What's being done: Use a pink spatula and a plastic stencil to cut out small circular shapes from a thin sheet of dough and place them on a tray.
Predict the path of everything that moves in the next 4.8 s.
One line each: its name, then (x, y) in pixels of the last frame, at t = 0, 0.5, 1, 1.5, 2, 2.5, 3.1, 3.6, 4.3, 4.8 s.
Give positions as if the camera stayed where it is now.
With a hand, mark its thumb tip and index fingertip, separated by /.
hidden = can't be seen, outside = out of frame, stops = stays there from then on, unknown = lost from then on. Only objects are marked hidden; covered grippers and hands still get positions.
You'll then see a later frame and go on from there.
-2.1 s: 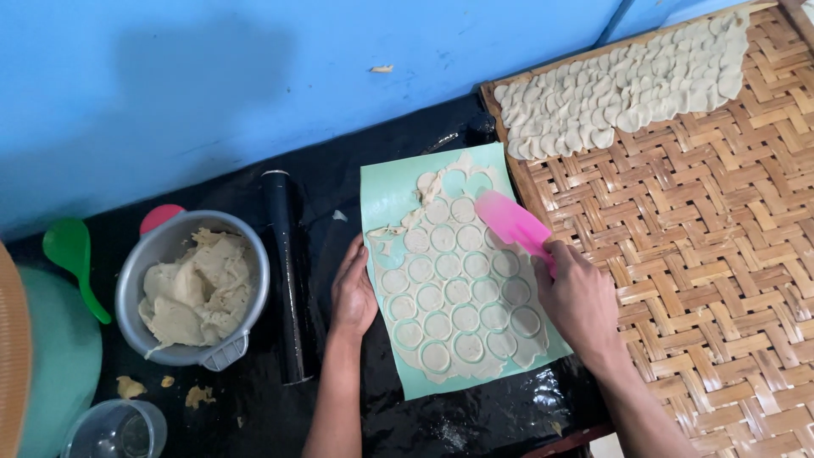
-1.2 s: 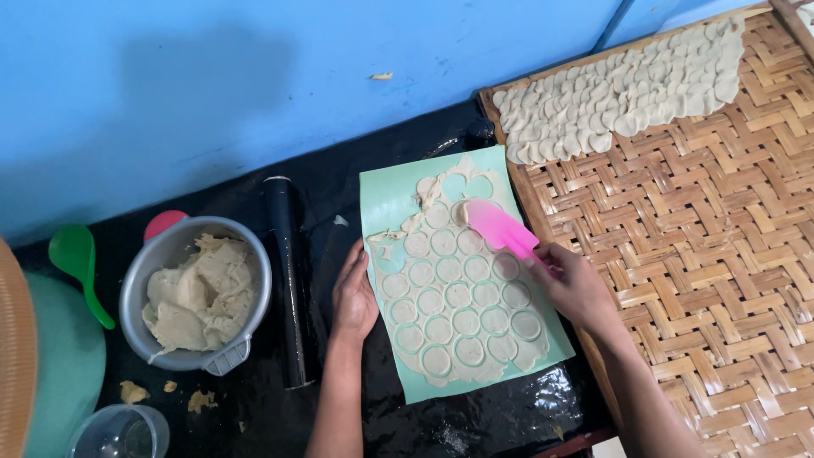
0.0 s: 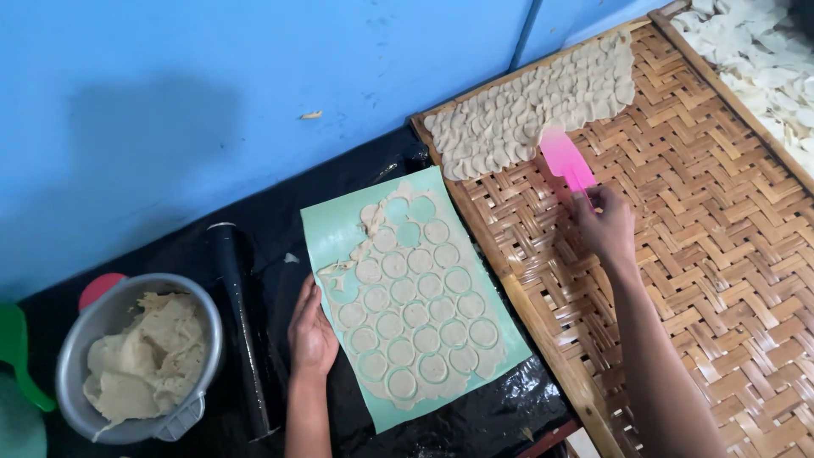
pink spatula: (567, 162) (576, 164) (469, 220) (432, 242) (440, 237) (472, 232) (467, 231) (509, 204) (573, 159) (588, 159)
green plastic sheet with rolled dough: (410, 296) (409, 296) (411, 292) (406, 292) (408, 285) (449, 284) stops
small dough circle: (384, 239) (384, 239) (384, 239) (384, 239) (384, 239) (384, 239) (425, 222) (474, 180) (548, 135) (547, 136)
left hand: (314, 287)/(325, 264) (313, 288)/(324, 265) (310, 289)/(320, 268) (313, 287)/(322, 266) (316, 281)/(327, 261) (352, 262)/(364, 246) stops
right hand: (579, 193)/(586, 194) (588, 196)/(600, 197) (496, 254)/(505, 241) (458, 274)/(469, 262) (467, 275)/(479, 262) (500, 259)/(510, 251) (505, 258)/(502, 259) (541, 238)/(529, 243) (588, 188)/(585, 194) (598, 196)/(611, 199)

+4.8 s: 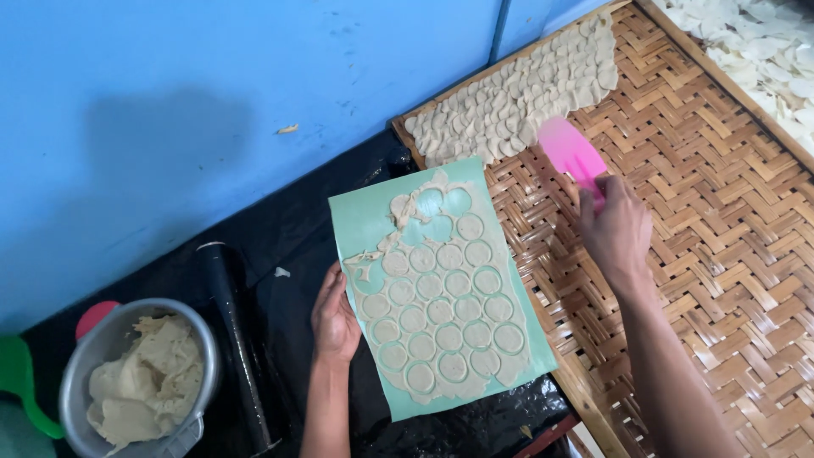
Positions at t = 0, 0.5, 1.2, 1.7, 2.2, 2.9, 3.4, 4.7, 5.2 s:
pink spatula: (574, 153) (509, 230) (504, 236) (498, 231) (583, 153) (590, 151) (503, 220) (490, 246) (556, 183)
green plastic sheet with rolled dough: (439, 288) (424, 283) (425, 285) (426, 284) (426, 284) (428, 283) (421, 277) stops
small dough circle: (469, 226) (469, 226) (469, 226) (460, 214) (556, 128) (547, 131) hidden hidden hidden
small dough circle: (478, 253) (478, 253) (478, 253) (478, 253) (478, 253) (478, 253) (478, 253) (453, 236) (524, 160)
left hand: (339, 275)/(349, 258) (325, 268)/(338, 249) (326, 269)/(338, 251) (327, 269)/(338, 251) (331, 266)/(341, 250) (331, 265)/(340, 248) stops
right hand: (587, 190)/(600, 192) (535, 266)/(544, 254) (529, 268)/(540, 255) (528, 262)/(521, 266) (592, 189)/(595, 191) (598, 185)/(611, 183) (531, 263)/(540, 246) (525, 280)/(523, 277) (568, 224)/(571, 221)

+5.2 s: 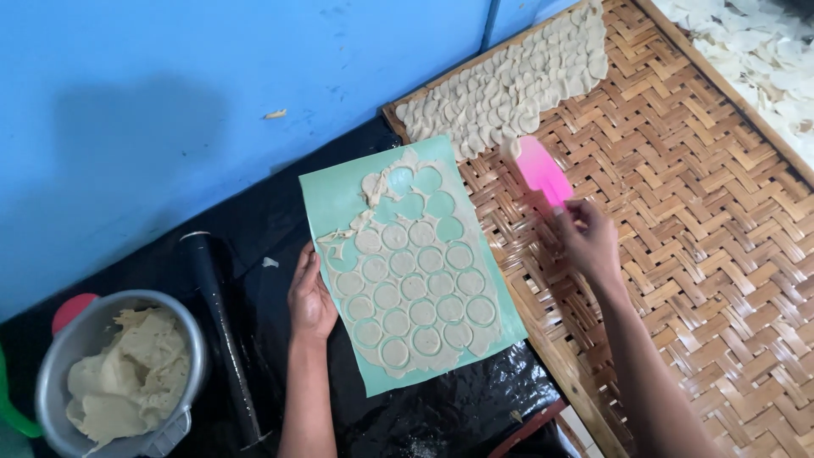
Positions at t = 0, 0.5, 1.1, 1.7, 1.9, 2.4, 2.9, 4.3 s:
pink spatula: (543, 172) (569, 130) (562, 140) (463, 232) (466, 232) (467, 240) (467, 239) (466, 252)
small dough circle: (511, 149) (548, 103) (538, 108) hidden hidden hidden hidden hidden
right hand: (554, 213)/(558, 210) (577, 159)/(586, 160) (579, 178)/(587, 173) (491, 263)/(502, 250) (492, 265)/(505, 251) (500, 268)/(504, 258) (498, 271)/(507, 260) (503, 278)/(508, 262)

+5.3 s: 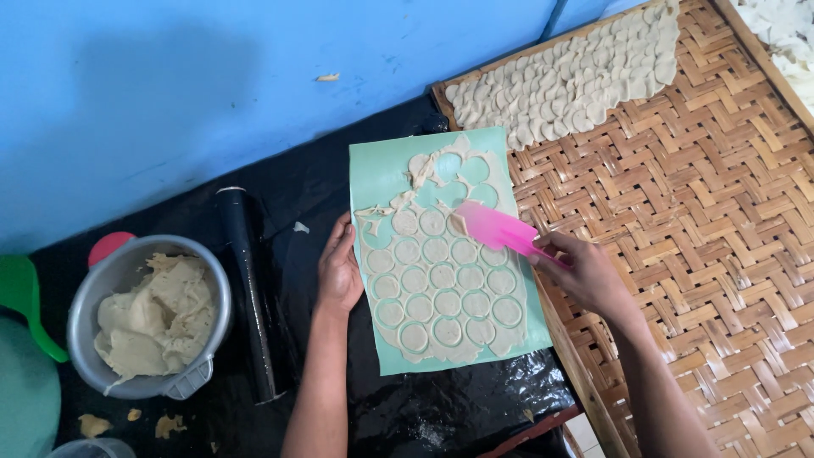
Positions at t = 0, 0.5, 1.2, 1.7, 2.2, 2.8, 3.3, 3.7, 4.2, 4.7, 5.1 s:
pink spatula: (500, 229) (511, 221) (619, 163) (647, 128) (657, 119) (578, 216) (579, 258) (580, 261) (560, 266) (633, 185) (665, 127)
green plastic sheet with rolled dough: (445, 251) (445, 251) (444, 252) (446, 249) (446, 248) (474, 239) stops
small dough circle: (458, 223) (470, 208) (594, 131) (618, 101) (628, 83) hidden hidden hidden hidden hidden hidden
small dough circle: (495, 253) (495, 253) (495, 253) (495, 253) (495, 253) (495, 253) (495, 253) (495, 253) (525, 247) (603, 156) (648, 95)
left hand: (348, 225)/(360, 211) (348, 226)/(359, 211) (352, 225)/(363, 209) (354, 222)/(365, 205) (356, 220)/(365, 204) (386, 202)/(398, 186) stops
right hand: (533, 257)/(537, 248) (538, 260)/(538, 254) (622, 204)/(625, 202) (651, 160)/(657, 161) (668, 160)/(676, 154) (602, 265)/(610, 250) (602, 304)/(614, 294) (602, 305)/(613, 295) (595, 307)/(599, 300) (639, 230)/(638, 231) (667, 166)/(671, 170)

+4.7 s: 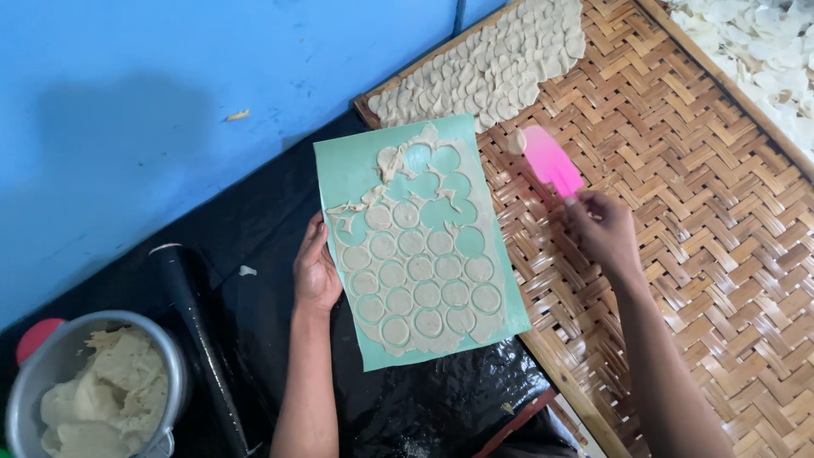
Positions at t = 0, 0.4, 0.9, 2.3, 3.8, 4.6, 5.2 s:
pink spatula: (552, 162) (569, 103) (574, 101) (450, 215) (576, 94) (447, 193) (423, 213)
small dough circle: (516, 141) (547, 77) (549, 72) hidden hidden hidden hidden
small dough circle: (406, 215) (406, 215) (406, 215) (406, 215) (560, 68) hidden hidden
right hand: (566, 203)/(566, 204) (579, 138)/(584, 141) (583, 133)/(593, 130) (482, 244)/(488, 233) (584, 129)/(588, 128) (488, 223)/(493, 204) (459, 242)/(464, 230)

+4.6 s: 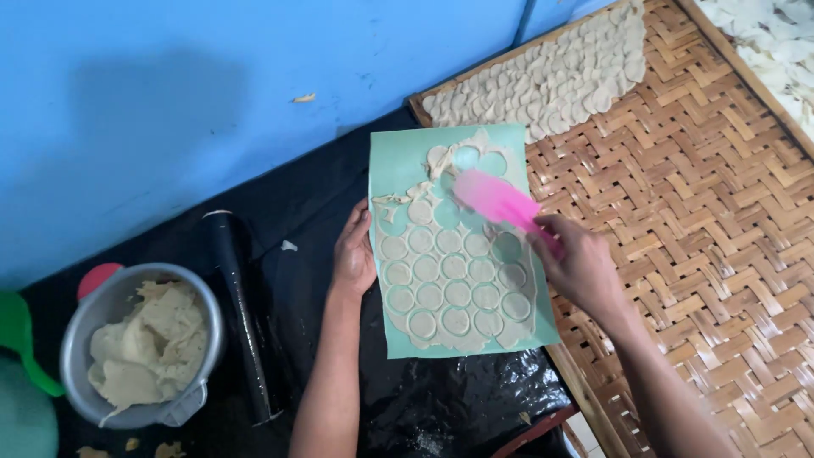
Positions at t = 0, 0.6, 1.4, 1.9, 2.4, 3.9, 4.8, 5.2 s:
pink spatula: (497, 200) (471, 217) (473, 210) (473, 223) (467, 241) (468, 215) (650, 131) (654, 117)
small dough circle: (420, 211) (420, 211) (420, 211) (420, 211) (420, 211) (425, 210) (618, 102) (623, 90)
right hand: (535, 235)/(542, 217) (504, 250)/(510, 239) (506, 242)/(511, 230) (509, 253)/(513, 240) (513, 259)/(505, 247) (504, 248)/(503, 239) (653, 173)/(658, 172) (659, 151)/(659, 155)

